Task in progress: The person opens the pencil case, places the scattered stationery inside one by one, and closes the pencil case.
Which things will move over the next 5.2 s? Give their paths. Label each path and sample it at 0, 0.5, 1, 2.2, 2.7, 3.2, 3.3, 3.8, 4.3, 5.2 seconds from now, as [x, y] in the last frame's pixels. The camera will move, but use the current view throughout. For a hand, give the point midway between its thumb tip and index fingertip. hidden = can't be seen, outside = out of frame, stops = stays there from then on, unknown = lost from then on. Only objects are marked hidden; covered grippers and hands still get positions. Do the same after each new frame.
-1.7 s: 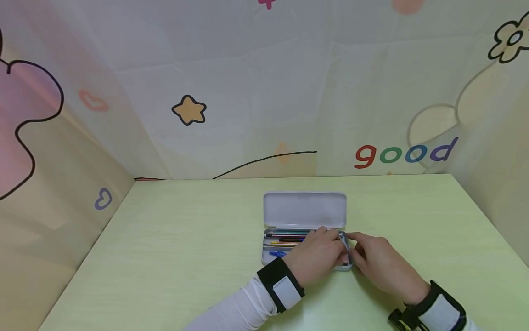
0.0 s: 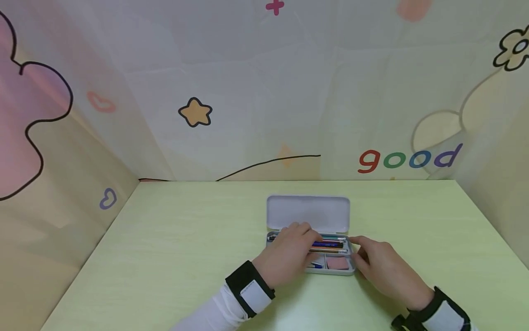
left hand: [319, 244] [297, 237] [279, 228] [263, 203] [273, 208] [271, 208] [271, 208] [269, 207] [268, 206] [268, 201]
right hand: [346, 244] [346, 243] [347, 239] [352, 207] [346, 213] [343, 213] [343, 213] [343, 211] [343, 209] [343, 204]

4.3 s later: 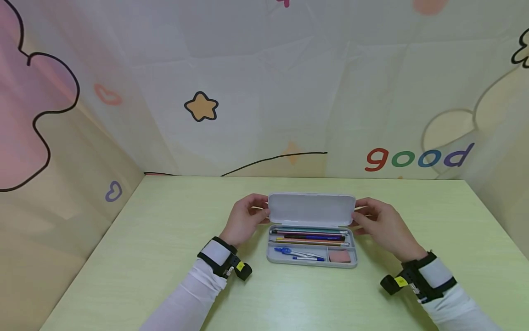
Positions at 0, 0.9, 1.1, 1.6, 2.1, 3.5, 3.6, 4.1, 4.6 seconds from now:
left hand: [273, 203] [273, 198] [274, 198] [277, 206] [280, 217] [284, 231] stops
right hand: [349, 208] [349, 203] [349, 203] [349, 209] [345, 218] [337, 231] [337, 231] [335, 233] [334, 235]

